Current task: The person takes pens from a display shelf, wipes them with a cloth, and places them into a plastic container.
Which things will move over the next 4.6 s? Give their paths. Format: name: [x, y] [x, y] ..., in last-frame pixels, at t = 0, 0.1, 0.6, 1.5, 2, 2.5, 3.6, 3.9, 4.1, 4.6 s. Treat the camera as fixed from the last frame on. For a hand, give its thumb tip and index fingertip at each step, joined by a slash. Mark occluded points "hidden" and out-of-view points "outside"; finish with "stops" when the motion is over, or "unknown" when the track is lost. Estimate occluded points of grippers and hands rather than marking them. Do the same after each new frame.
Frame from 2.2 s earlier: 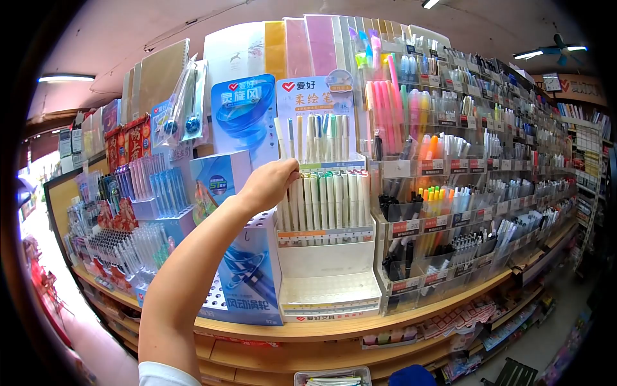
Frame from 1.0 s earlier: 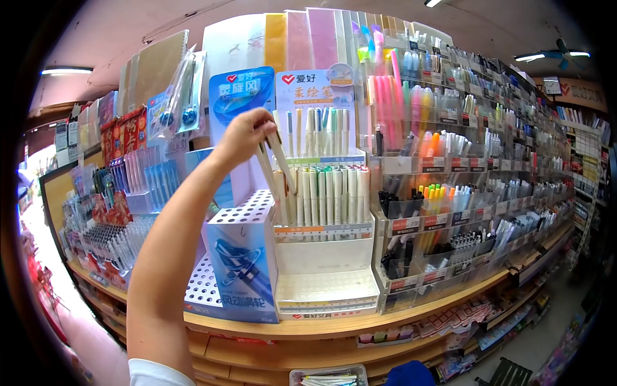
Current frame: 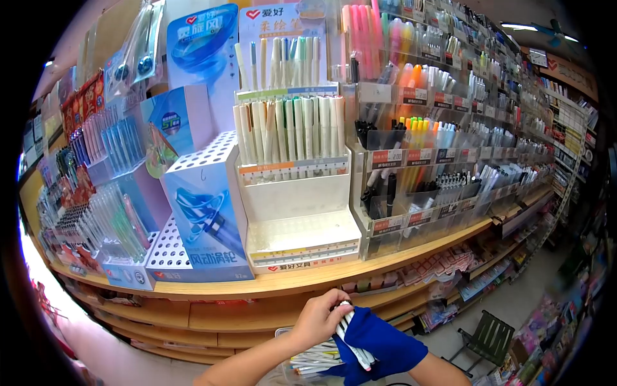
bunch of white pens: [355, 338] [352, 343] [333, 336] [337, 347] [339, 352] [340, 339] [332, 336] [335, 331] stops
blue cloth: [382, 347] [383, 351] [374, 357] [351, 340] [369, 324] [372, 330] [366, 337] [362, 339] [362, 341] [365, 330]
left hand: [348, 306]/[347, 303] [340, 310]/[341, 307] [318, 313]/[319, 308] [352, 354]/[358, 350] [349, 357]/[353, 358] [336, 352]/[331, 348] [323, 348]/[319, 339] [324, 341]/[322, 335] [327, 339]/[325, 333] [344, 341]/[340, 341]
right hand: [348, 343]/[342, 332] [348, 349]/[343, 344] [342, 355]/[338, 349] [327, 345]/[326, 327] [345, 323]/[350, 312] [351, 338]/[347, 319] [343, 342]/[344, 324] [337, 348]/[338, 327] [335, 349]/[338, 327] [338, 326]/[351, 301]

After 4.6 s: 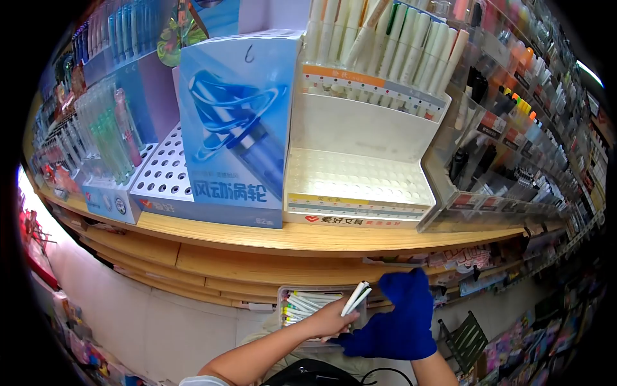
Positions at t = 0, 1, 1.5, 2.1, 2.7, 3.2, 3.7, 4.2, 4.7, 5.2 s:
bunch of white pens: [353, 303] [360, 321] [361, 311] [368, 322] [377, 331] [378, 327] stops
blue cloth: [401, 319] [398, 310] [423, 309] [438, 299] [413, 318] [441, 311] [424, 329] [419, 325] [411, 329] [419, 325]
left hand: [358, 317]/[353, 315] [362, 335]/[366, 336] [354, 328]/[362, 330] [362, 340]/[366, 342] [375, 344]/[375, 348] [369, 345]/[375, 350] [373, 345]/[380, 349] [365, 336]/[367, 331] [368, 332]/[371, 332] [366, 339]/[368, 338]
right hand: [373, 310]/[391, 278] [369, 314]/[380, 279] [393, 300]/[405, 278] [410, 292]/[423, 281] [392, 311]/[398, 299] [420, 291]/[428, 290] [401, 318]/[404, 301] [406, 308]/[407, 303] [398, 313]/[402, 300] [394, 307]/[395, 306]

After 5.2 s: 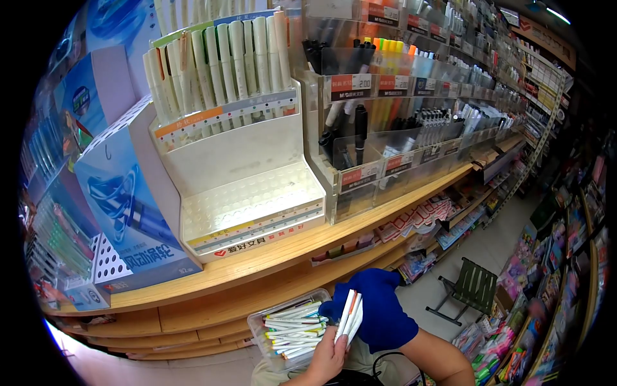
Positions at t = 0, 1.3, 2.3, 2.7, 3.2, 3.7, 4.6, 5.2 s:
bunch of white pens: [349, 319] [336, 312] [339, 315] [345, 315] [343, 304] [333, 329] [318, 321] [326, 323]
blue cloth: [380, 310] [383, 305] [366, 326] [382, 298] [369, 324] [367, 330] [378, 321] [359, 325]
left hand: [342, 336]/[345, 335] [340, 332]/[338, 322] [350, 335]/[349, 331] [350, 334]/[349, 334] [352, 332]/[352, 325] [335, 311]/[333, 297] [299, 288]/[297, 294] [320, 299]/[322, 291]
right hand: [344, 301]/[346, 300] [356, 300]/[351, 284] [342, 327]/[339, 320] [350, 302]/[346, 289] [345, 327]/[332, 314] [331, 328]/[329, 338] [339, 323]/[333, 320] [318, 327]/[320, 330]

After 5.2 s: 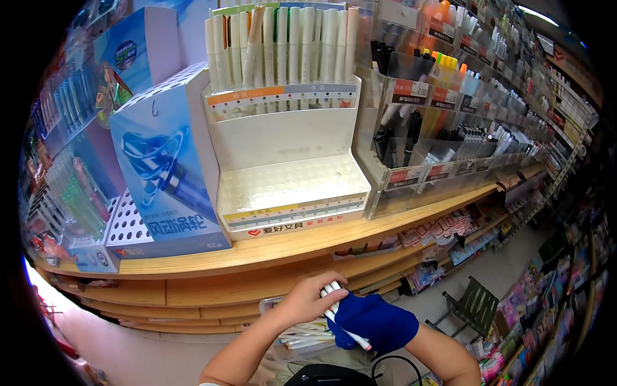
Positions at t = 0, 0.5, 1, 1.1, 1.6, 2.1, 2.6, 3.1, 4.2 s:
bunch of white pens: [344, 317] [319, 306] [338, 321] [337, 321] [326, 308] [336, 331] [338, 335] [319, 317] [313, 330]
blue cloth: [376, 322] [393, 332] [374, 318] [371, 320] [389, 330] [385, 320] [382, 323] [398, 326] [420, 308]
left hand: [343, 292]/[345, 285] [305, 280]/[303, 278] [331, 297]/[328, 292] [332, 300]/[329, 293] [303, 281]/[303, 281] [332, 302]/[334, 297] [341, 304]/[342, 300] [307, 286]/[306, 287] [324, 327]/[321, 320]
right hand: [337, 320]/[337, 323] [363, 334]/[362, 331] [345, 315]/[340, 317] [340, 311]/[340, 330] [354, 329]/[364, 337] [355, 323]/[352, 322] [354, 320]/[348, 319] [365, 335]/[370, 325] [400, 314]/[406, 310]

